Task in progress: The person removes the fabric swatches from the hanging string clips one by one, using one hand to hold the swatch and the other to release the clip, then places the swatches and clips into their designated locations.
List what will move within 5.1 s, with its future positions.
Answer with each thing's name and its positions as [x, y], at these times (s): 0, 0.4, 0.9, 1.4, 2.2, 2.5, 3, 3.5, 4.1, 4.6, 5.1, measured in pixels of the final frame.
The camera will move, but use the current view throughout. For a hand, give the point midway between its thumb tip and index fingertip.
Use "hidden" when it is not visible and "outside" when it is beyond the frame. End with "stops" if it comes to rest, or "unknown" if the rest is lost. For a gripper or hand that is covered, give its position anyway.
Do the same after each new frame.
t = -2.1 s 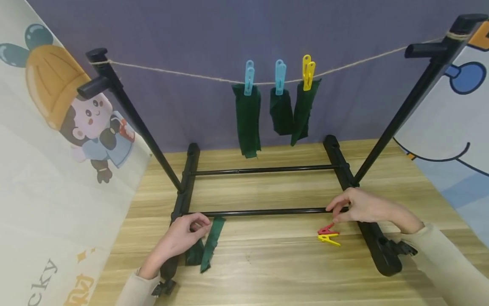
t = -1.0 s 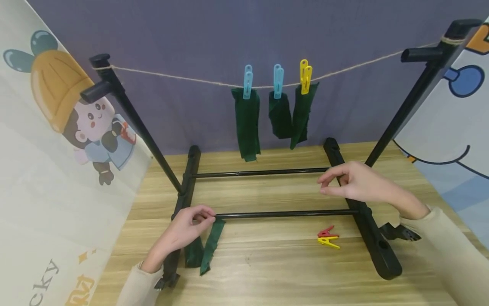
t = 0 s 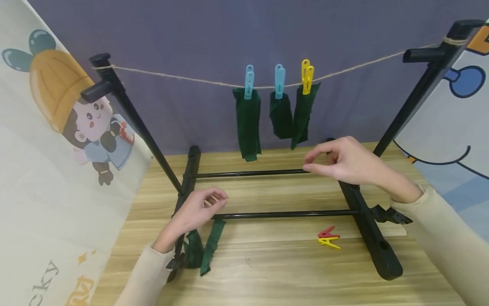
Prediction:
left hand: [228, 204] [234, 197] [236, 182] [234, 159] [243, 134] [247, 129] stops
right hand: [308, 168] [299, 154] [294, 137] [282, 116] [262, 86] [254, 77] [250, 69] [248, 72] [253, 79] [254, 76] [256, 73]

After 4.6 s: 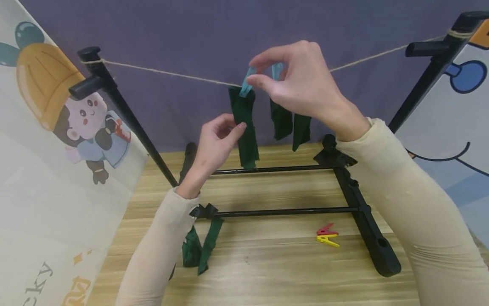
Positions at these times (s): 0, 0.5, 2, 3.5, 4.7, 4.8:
long dark green fabric swatch: [246, 128] [245, 127] [240, 128] [234, 149] [235, 163] [235, 165]
light blue clothespin: [248, 82] [249, 81] [258, 70] [278, 110] [287, 140] [289, 143]
left hand: [247, 124] [246, 123] [241, 125] [234, 145] [235, 160] [236, 161]
right hand: [251, 71] [253, 68] [270, 56] [289, 102] [296, 138] [299, 141]

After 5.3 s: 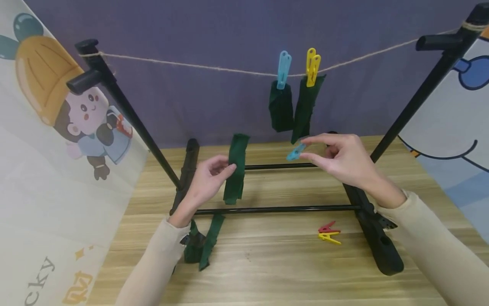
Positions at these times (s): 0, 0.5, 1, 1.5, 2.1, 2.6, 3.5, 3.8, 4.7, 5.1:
long dark green fabric swatch: [237, 168] [236, 171] [234, 174] [234, 179] [237, 187] [238, 197] [235, 220] [234, 223] [230, 234] [226, 235]
light blue clothespin: [296, 152] [299, 160] [299, 164] [302, 169] [306, 175] [309, 180] [310, 186] [312, 189] [319, 200] [320, 212]
left hand: [237, 165] [234, 168] [233, 169] [232, 175] [234, 185] [235, 195] [232, 218] [230, 229] [225, 243] [220, 243]
right hand: [305, 151] [306, 159] [305, 164] [308, 169] [313, 174] [315, 179] [316, 186] [318, 189] [325, 201] [329, 212]

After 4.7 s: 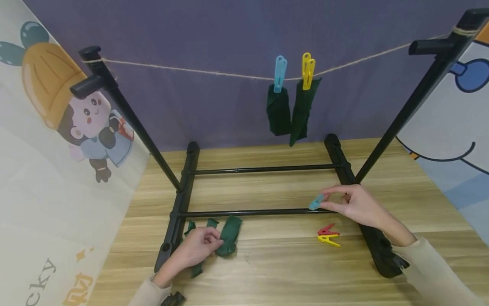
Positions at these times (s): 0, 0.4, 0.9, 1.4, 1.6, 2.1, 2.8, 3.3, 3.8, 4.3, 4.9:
light blue clothespin: [317, 201] [318, 213] [321, 224] [320, 226] [314, 223] stops
yellow clothespin: [328, 240] [328, 240] [328, 240] [328, 240] [339, 259] stops
left hand: [225, 244] [220, 245] [220, 245] [220, 244] [219, 244] [217, 242] [214, 227] [221, 218] [230, 210] [237, 202] [247, 190]
right hand: [323, 202] [328, 214] [331, 225] [331, 227] [331, 229] [330, 227] [330, 206] [328, 188] [328, 177] [326, 162] [322, 135]

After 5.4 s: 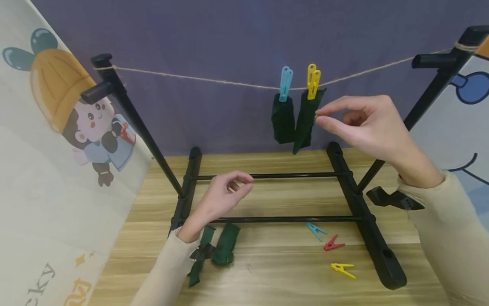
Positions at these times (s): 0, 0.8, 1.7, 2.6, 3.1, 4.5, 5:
short dark green fabric swatch: [283, 119] [283, 119] [283, 119] [286, 125] [280, 124] [272, 139] [273, 150]
light blue clothespin: [286, 84] [286, 84] [286, 84] [286, 85] [286, 87] [296, 75] [297, 91]
left hand: [254, 185] [261, 162] [269, 132] [284, 132] [279, 128] [271, 133] [275, 147]
right hand: [323, 119] [318, 91] [305, 59] [292, 73] [295, 81] [309, 69] [308, 88]

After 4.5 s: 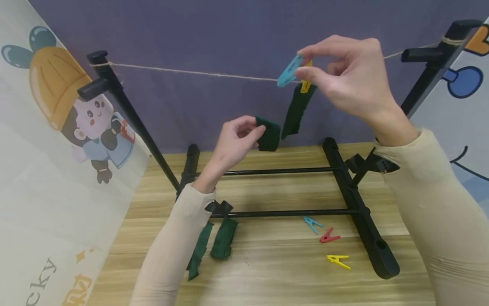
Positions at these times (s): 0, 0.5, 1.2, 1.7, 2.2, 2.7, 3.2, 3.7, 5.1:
short dark green fabric swatch: [267, 134] [269, 146] [269, 154] [266, 159] [265, 168] [263, 176] [259, 183] [257, 191] [253, 214]
light blue clothespin: [290, 71] [290, 87] [291, 106] [293, 118] [297, 131] [299, 141] [302, 152] [302, 161] [302, 174]
left hand: [266, 129] [270, 142] [270, 153] [269, 160] [268, 166] [265, 175] [262, 183] [261, 191] [256, 210]
right hand: [302, 64] [301, 83] [300, 102] [302, 113] [303, 129] [307, 139] [310, 150] [310, 159] [309, 174]

